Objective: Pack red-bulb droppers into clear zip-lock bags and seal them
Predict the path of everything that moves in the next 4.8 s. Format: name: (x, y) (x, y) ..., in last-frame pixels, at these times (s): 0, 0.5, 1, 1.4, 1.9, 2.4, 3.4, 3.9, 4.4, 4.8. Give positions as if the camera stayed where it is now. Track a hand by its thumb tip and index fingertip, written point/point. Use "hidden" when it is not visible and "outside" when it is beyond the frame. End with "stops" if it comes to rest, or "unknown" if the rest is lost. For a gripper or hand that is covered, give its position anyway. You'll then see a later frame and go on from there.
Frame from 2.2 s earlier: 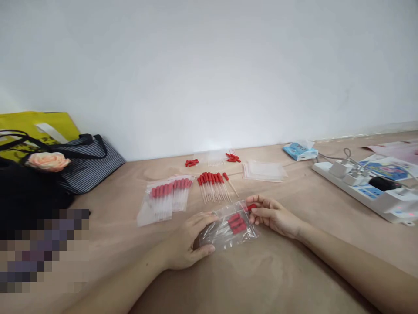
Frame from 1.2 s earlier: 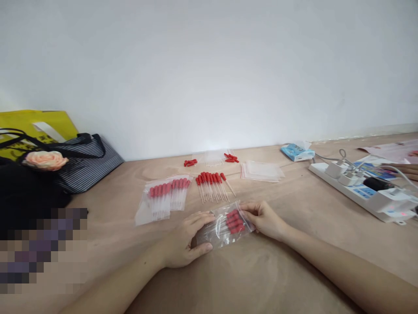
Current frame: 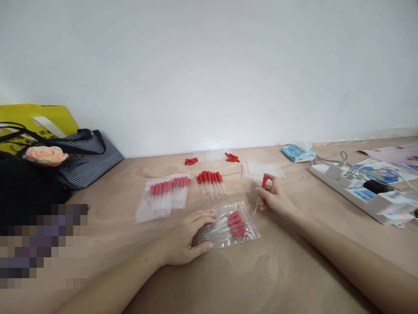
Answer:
clear zip-lock bag: (229, 225) (229, 223) (229, 222) (227, 222) (226, 224) (234, 226) (244, 182) stops
clear zip-lock bag: hidden hidden hidden hidden hidden hidden hidden (259, 170) (223, 205) (220, 215)
red-bulb dropper: (260, 194) (252, 197) (236, 207) (226, 216) hidden hidden hidden hidden hidden hidden
left hand: (210, 246)/(217, 224) (211, 245)/(218, 223) (211, 245)/(217, 220) (210, 244)/(217, 219) (210, 247)/(217, 221) (212, 249)/(219, 224) (213, 250)/(219, 227) (212, 250)/(219, 228) (205, 220)/(201, 194) (214, 238)/(217, 215)
right hand: (255, 188)/(262, 174) (255, 192)/(259, 192) (245, 199)/(245, 199) (240, 206)/(243, 207) (237, 207)/(236, 217) (252, 221)/(258, 220) (252, 170)/(251, 168) (265, 169)/(260, 167) (235, 209)/(233, 192) (242, 198)/(239, 196)

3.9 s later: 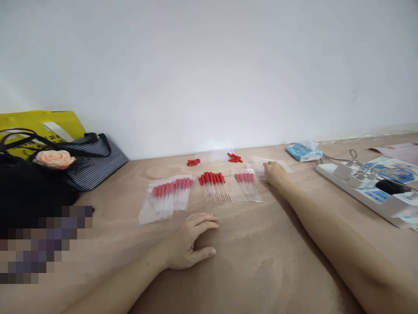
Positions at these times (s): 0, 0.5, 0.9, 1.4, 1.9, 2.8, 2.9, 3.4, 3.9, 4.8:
clear zip-lock bag: (263, 170) (226, 207) (223, 217) (222, 222) (220, 222) (221, 222) (221, 222) (225, 227) stops
red-bulb dropper: hidden hidden (224, 185) (224, 185) (224, 185) (226, 185) (226, 184) (235, 178) (251, 198) (219, 226)
left hand: (215, 253)/(221, 230) (207, 222)/(203, 195) (216, 240)/(220, 217) (214, 242)/(216, 216) (215, 240)/(216, 214) (208, 242)/(212, 217) (209, 243)/(212, 218) (207, 240)/(215, 222) (206, 245)/(214, 218) (209, 245)/(214, 218)
right hand: (269, 169)/(264, 168) (238, 211)/(235, 193) (245, 199)/(243, 197) (241, 218)/(242, 220) (251, 250)/(234, 230) (228, 183)/(230, 176) (225, 182)/(228, 175) (233, 177)/(232, 162) (250, 195)/(255, 186) (235, 223)/(231, 229)

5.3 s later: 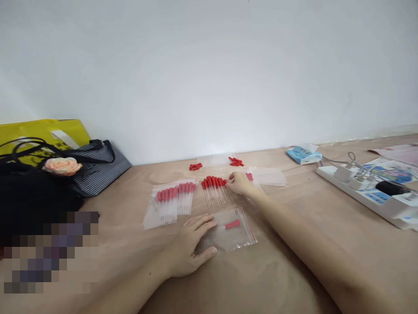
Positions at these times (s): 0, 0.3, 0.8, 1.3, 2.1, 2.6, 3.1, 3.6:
red-bulb dropper: (229, 189) (231, 188) (259, 203) (242, 209) (223, 221) stops
red-bulb dropper: hidden hidden (228, 189) (228, 189) (228, 189) (228, 189) (229, 187) (261, 200)
right hand: (229, 187)/(229, 182) (228, 187)/(227, 180) (260, 195)/(259, 185) (251, 200)/(251, 198) (238, 214)/(237, 207) (240, 198)/(239, 197) (225, 182)/(225, 174) (259, 196)/(264, 185)

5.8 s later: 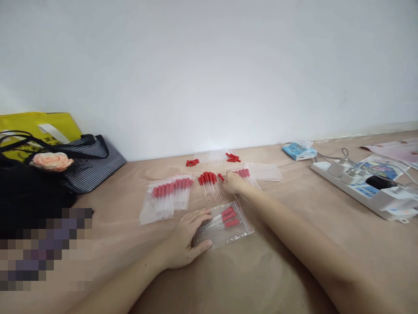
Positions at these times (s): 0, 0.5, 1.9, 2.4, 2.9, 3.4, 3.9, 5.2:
red-bulb dropper: (225, 183) (260, 195) (235, 214) (225, 221) hidden hidden hidden hidden
red-bulb dropper: hidden hidden hidden hidden (218, 185) (218, 186) (241, 179) (222, 221)
right hand: (225, 184)/(226, 176) (256, 194)/(266, 177) (243, 212)/(241, 204) (236, 215)/(238, 219) (240, 198)/(237, 198) (217, 185)/(217, 183) (237, 180)/(243, 163) (238, 219)/(237, 218)

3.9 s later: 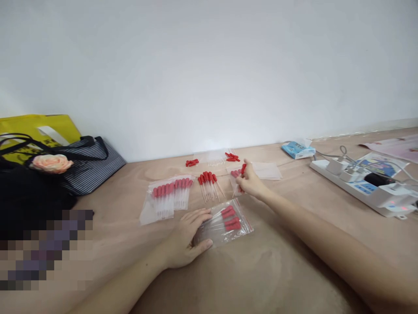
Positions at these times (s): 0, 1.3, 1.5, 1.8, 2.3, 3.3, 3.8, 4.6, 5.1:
clear zip-lock bag: (225, 223) (225, 223) (224, 223) (224, 223) (223, 223) (245, 183) stops
clear zip-lock bag: hidden hidden hidden hidden hidden hidden (266, 172) (229, 215) (225, 231)
red-bulb dropper: (240, 179) (222, 220) hidden hidden hidden hidden hidden hidden hidden
left hand: (209, 242)/(214, 219) (209, 241)/(214, 219) (210, 241)/(214, 219) (210, 241)/(214, 218) (210, 242)/(214, 218) (210, 241)/(214, 221) (210, 241)/(214, 221) (202, 223)/(208, 210) (208, 234)/(213, 218)
right hand: (236, 180)/(243, 162) (237, 218)/(237, 218) (237, 216)/(238, 219) (237, 216)/(237, 216) (238, 226)/(248, 227) (248, 166)/(248, 162) (269, 173)/(275, 169) (215, 247)/(211, 240) (201, 193)/(196, 189)

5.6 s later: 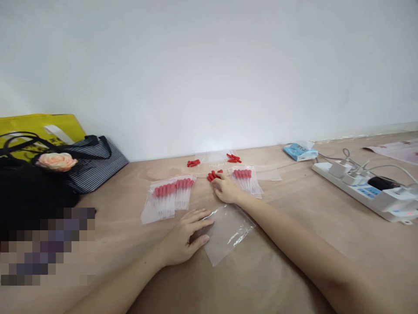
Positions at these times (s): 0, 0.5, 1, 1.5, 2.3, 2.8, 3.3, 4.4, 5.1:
clear zip-lock bag: (226, 234) (226, 234) (221, 237) (227, 234) (227, 232) (224, 230) (225, 228) (227, 229) (230, 222)
bunch of red-bulb droppers: (217, 181) (226, 182) stops
red-bulb dropper: hidden hidden (254, 186) (262, 212) (260, 221) (247, 223) (231, 227) (225, 232) (228, 226)
left hand: (207, 237)/(216, 222) (207, 238)/(216, 222) (197, 234)/(210, 227) (219, 260)/(220, 222) (220, 255)/(220, 219) (214, 254)/(217, 220) (216, 249)/(222, 218) (213, 246)/(219, 218) (212, 243)/(219, 229)
right hand: (217, 188)/(210, 185) (230, 192)/(222, 185) (252, 190)/(245, 174) (263, 215)/(256, 215) (263, 224)/(256, 223) (252, 229)/(246, 229) (246, 225)/(240, 215) (242, 230)/(238, 212) (251, 202)/(248, 195)

